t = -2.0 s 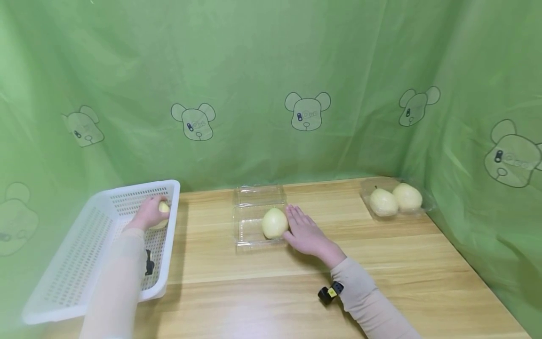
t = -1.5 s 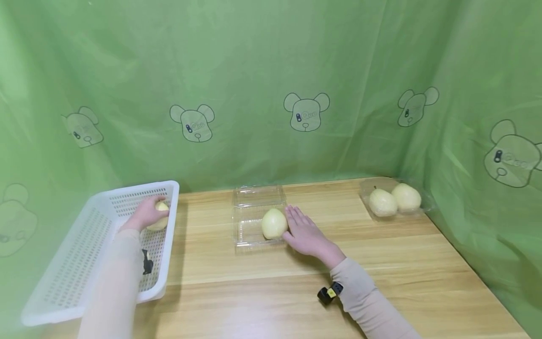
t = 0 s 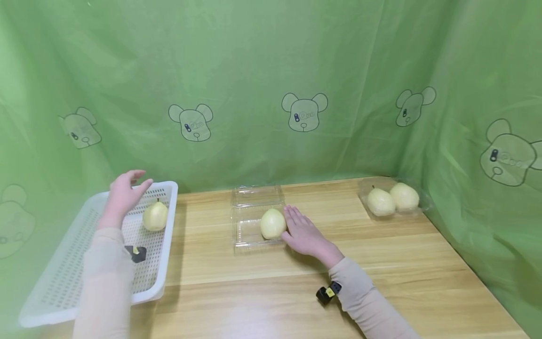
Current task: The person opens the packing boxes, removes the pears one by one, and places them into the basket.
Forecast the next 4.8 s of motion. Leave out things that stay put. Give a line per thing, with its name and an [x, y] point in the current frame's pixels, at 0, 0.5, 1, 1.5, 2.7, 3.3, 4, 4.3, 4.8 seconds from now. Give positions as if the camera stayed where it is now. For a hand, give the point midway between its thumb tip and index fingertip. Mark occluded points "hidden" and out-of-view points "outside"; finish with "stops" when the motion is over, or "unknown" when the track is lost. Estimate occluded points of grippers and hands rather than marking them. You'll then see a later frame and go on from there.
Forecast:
left hand: [164, 174] [169, 164] [183, 163] [201, 170] [253, 187] [277, 200] [289, 213] stops

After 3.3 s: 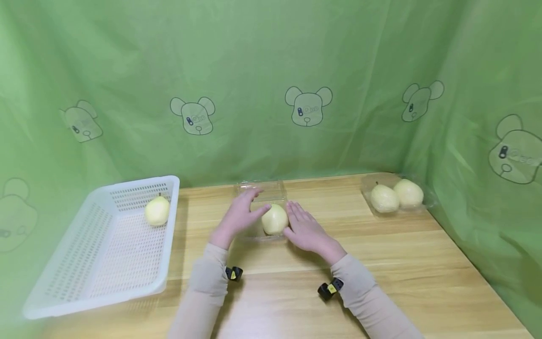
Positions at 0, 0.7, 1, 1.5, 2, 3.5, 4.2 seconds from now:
yellow pear: [274, 219] [277, 219] [277, 219] [274, 219] [271, 218] [266, 211] [253, 200]
left hand: [280, 196] [291, 208] [292, 209] [289, 210] [288, 213] [283, 207] [270, 198]

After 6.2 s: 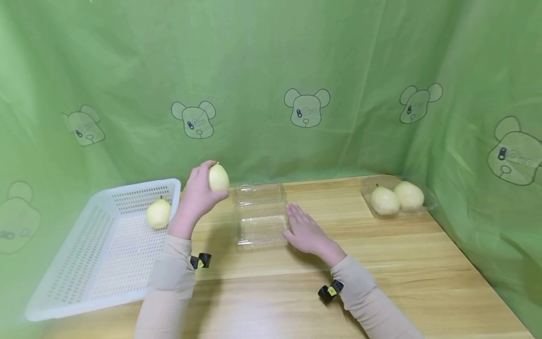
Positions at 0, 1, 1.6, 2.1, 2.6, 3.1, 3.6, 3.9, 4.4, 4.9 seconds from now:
yellow pear: [218, 179] [191, 177] [174, 181] [164, 183] [155, 186] [148, 190] [140, 196] [138, 200] [136, 207] [136, 212]
left hand: [234, 177] [208, 175] [192, 179] [182, 180] [174, 182] [166, 185] [158, 191] [155, 195] [152, 201] [154, 206]

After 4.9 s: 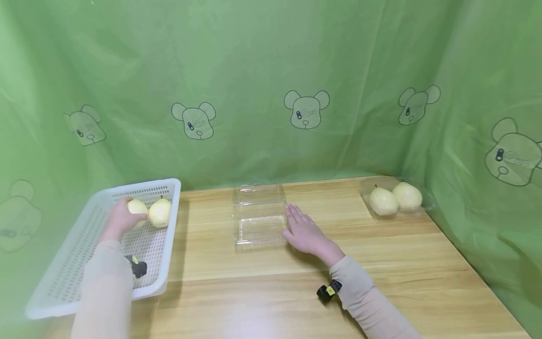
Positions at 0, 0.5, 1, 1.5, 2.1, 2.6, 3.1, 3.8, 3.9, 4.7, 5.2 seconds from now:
yellow pear: [135, 212] [134, 216] [133, 219] [136, 220] [133, 221] stops
left hand: [154, 206] [154, 209] [154, 212] [156, 213] [152, 211] [148, 208] [140, 198] [135, 185] [134, 184] [142, 172] [185, 175]

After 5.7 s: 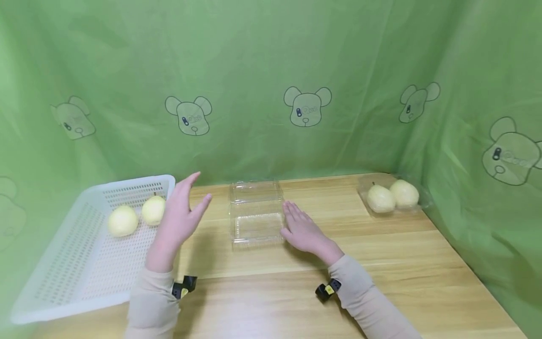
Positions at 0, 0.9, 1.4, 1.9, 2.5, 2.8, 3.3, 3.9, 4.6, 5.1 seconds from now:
open clear plastic clamshell box: [257, 214] [257, 214] [253, 216] [245, 217] [227, 217] [219, 216] stops
left hand: [219, 183] [249, 225] [246, 233] [235, 233] [215, 234] [212, 233] [226, 222] [256, 204] [295, 191] [320, 187]
right hand: [296, 214] [296, 214] [293, 216] [280, 218] unknown

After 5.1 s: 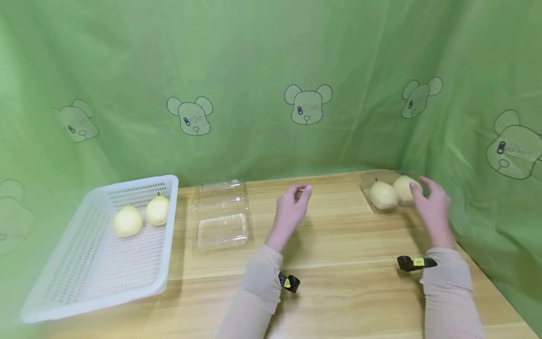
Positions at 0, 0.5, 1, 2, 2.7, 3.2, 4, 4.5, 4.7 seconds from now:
closed clear plastic box with two pears: [396, 192] [396, 192] [395, 192] [368, 194] [341, 197] [329, 199] [306, 201] [298, 205] [296, 206]
left hand: [322, 185] [335, 191] [335, 199] [326, 200] [322, 201] [314, 200] [292, 198] [284, 198] [283, 200]
right hand: [428, 178] [431, 188] [430, 188] [400, 187] [371, 189] [358, 191] [340, 198] [332, 203] [331, 203]

